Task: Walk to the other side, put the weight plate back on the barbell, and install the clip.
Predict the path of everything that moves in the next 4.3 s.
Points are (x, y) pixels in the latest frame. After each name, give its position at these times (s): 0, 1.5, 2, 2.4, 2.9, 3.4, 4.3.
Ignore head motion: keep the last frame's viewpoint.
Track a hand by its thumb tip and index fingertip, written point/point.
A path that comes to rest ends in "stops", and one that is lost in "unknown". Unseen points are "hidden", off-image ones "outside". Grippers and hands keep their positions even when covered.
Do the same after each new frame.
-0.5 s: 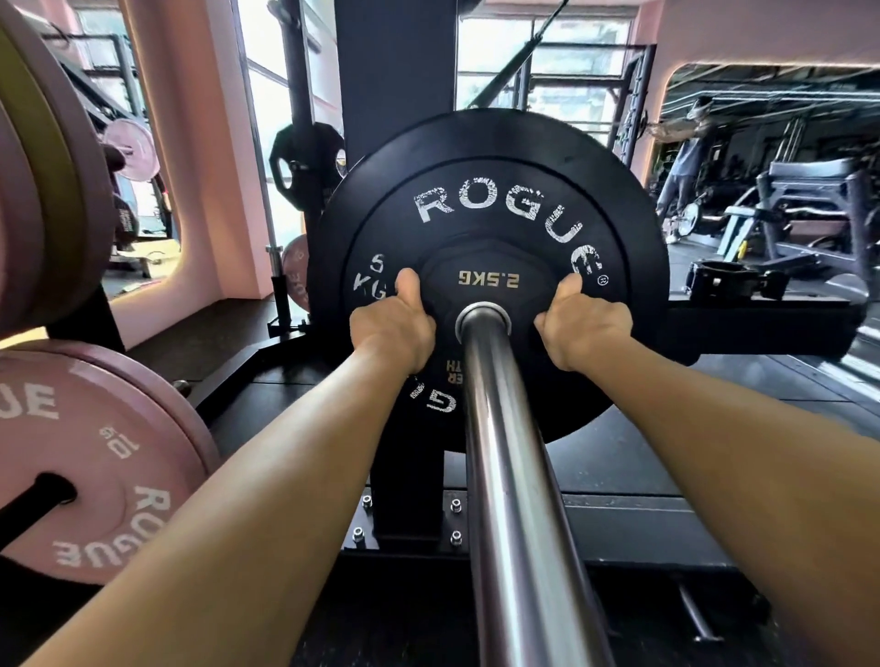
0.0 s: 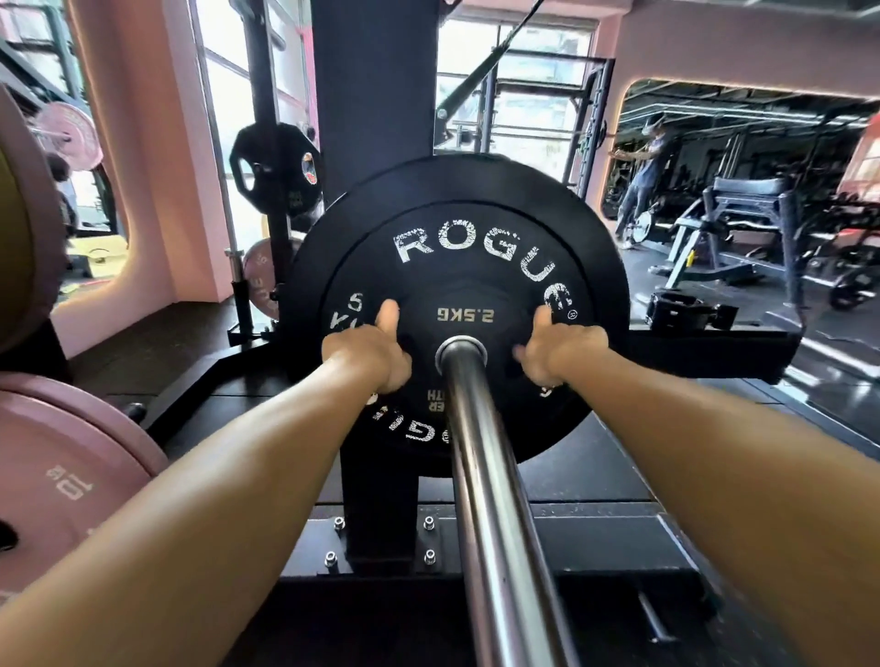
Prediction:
black barbell clip: (690, 312) (698, 318) (725, 337) (745, 340) hidden hidden (540, 661)
left hand: (404, 344)/(385, 302) (681, 337)/(679, 317) (685, 374)/(689, 344) (657, 337)/(694, 331) unknown
right hand: (523, 342)/(547, 306) (736, 321)/(721, 317) (756, 342)/(758, 341) (795, 300)/(750, 278) unknown

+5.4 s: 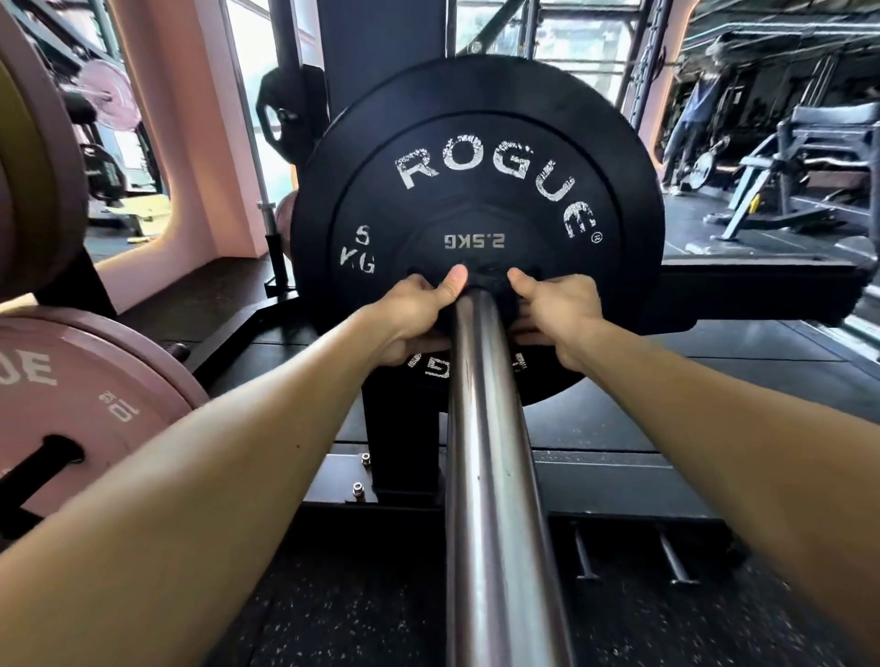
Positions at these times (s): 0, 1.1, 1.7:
left hand: (463, 263)/(447, 297) (483, 220)/(493, 283) (472, 250)/(463, 284)

